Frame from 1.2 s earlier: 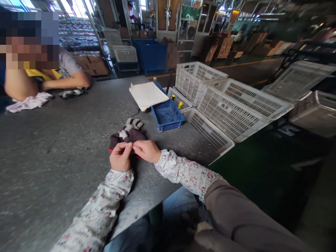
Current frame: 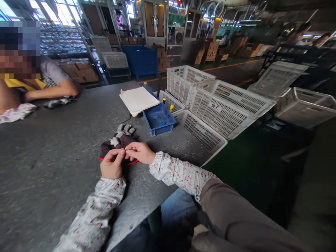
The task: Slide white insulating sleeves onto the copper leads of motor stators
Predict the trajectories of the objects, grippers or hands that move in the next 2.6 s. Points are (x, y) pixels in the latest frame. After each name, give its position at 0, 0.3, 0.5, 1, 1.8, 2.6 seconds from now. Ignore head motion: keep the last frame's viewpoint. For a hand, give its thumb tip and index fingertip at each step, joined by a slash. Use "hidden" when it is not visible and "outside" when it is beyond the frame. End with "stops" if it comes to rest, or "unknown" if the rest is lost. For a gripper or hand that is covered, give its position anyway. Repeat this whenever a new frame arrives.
left hand: (124, 149)/(121, 152) (125, 149)/(122, 152) (126, 149)/(123, 150) (125, 148)/(124, 150) (85, 140)/(86, 140) (68, 153)/(71, 151)
right hand: (122, 152)/(123, 152) (122, 153)/(124, 152) (123, 152)/(126, 152) (124, 150)/(126, 153) (83, 139)/(86, 143) (69, 150)/(73, 159)

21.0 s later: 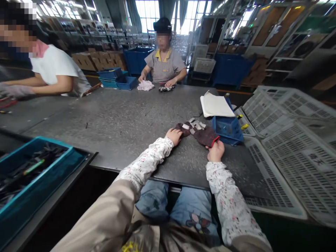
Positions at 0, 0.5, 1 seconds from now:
dark maroon work glove with grey fingers: (204, 134) (193, 135) (191, 133)
dark maroon work glove with grey fingers: (183, 129) (161, 129) (161, 129)
left hand: (180, 140)/(183, 134) (191, 139)/(190, 134) (183, 133)/(184, 130)

